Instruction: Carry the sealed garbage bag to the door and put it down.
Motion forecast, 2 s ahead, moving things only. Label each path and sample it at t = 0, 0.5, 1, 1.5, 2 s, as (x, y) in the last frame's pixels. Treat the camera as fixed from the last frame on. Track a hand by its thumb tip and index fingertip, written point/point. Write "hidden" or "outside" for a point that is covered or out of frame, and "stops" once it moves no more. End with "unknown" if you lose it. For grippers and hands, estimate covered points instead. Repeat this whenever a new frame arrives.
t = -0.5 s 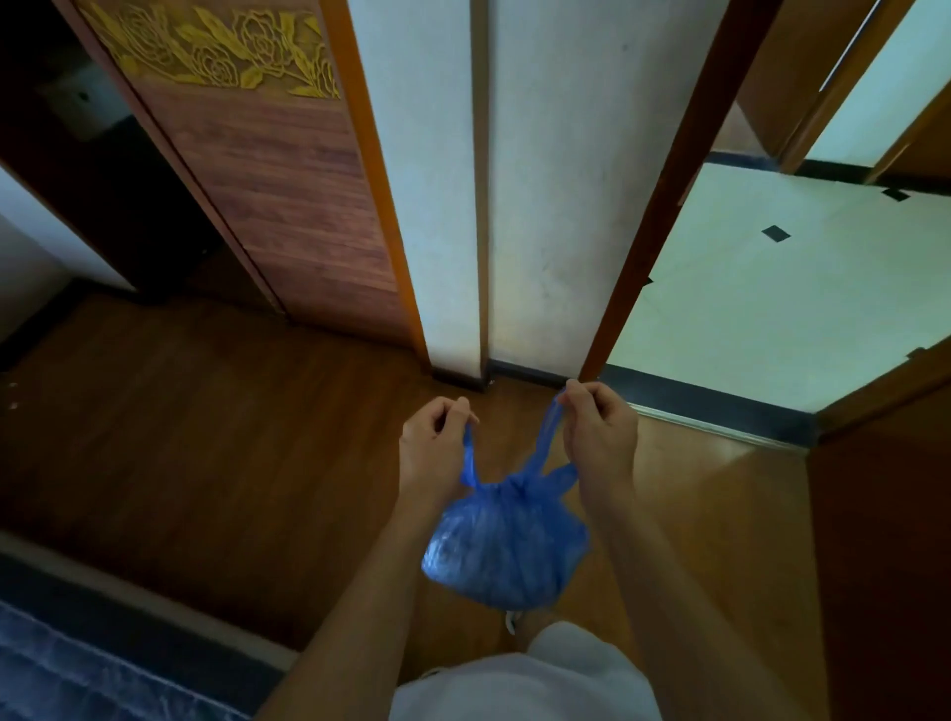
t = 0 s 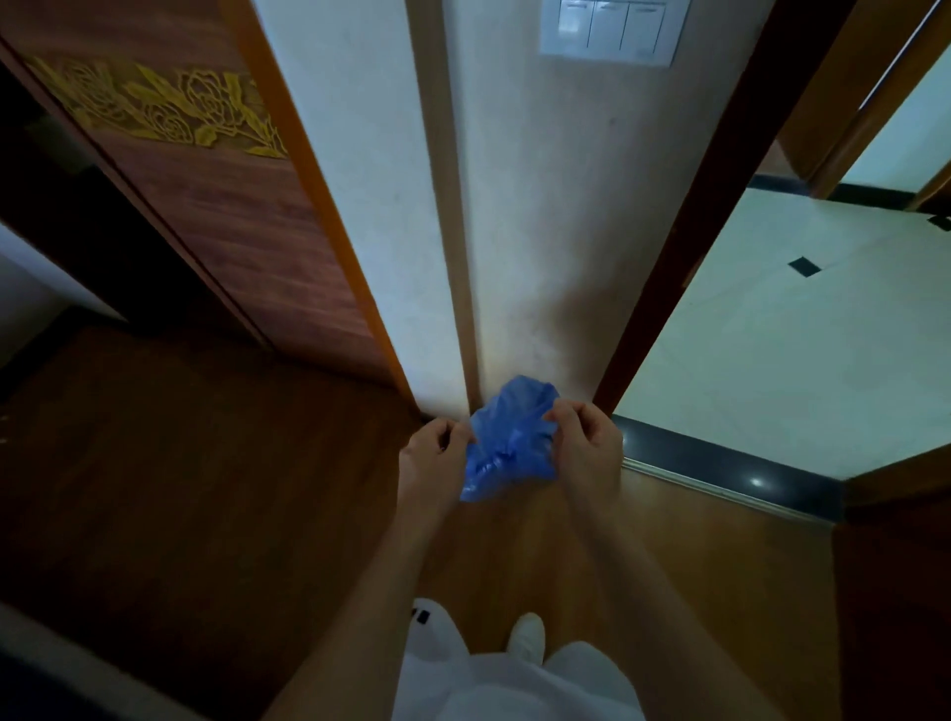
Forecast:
blue tied garbage bag: (510, 439) (514, 460) (497, 394) (512, 411) (518, 412)
left hand: (461, 427)/(472, 444) (482, 374)/(480, 391) (474, 366)/(474, 373) (495, 393)/(496, 397) (505, 413)/(497, 391)
right hand: (558, 407)/(546, 425) (562, 367)/(554, 383) (544, 352)/(540, 359) (540, 388)/(535, 394) (538, 415)/(547, 401)

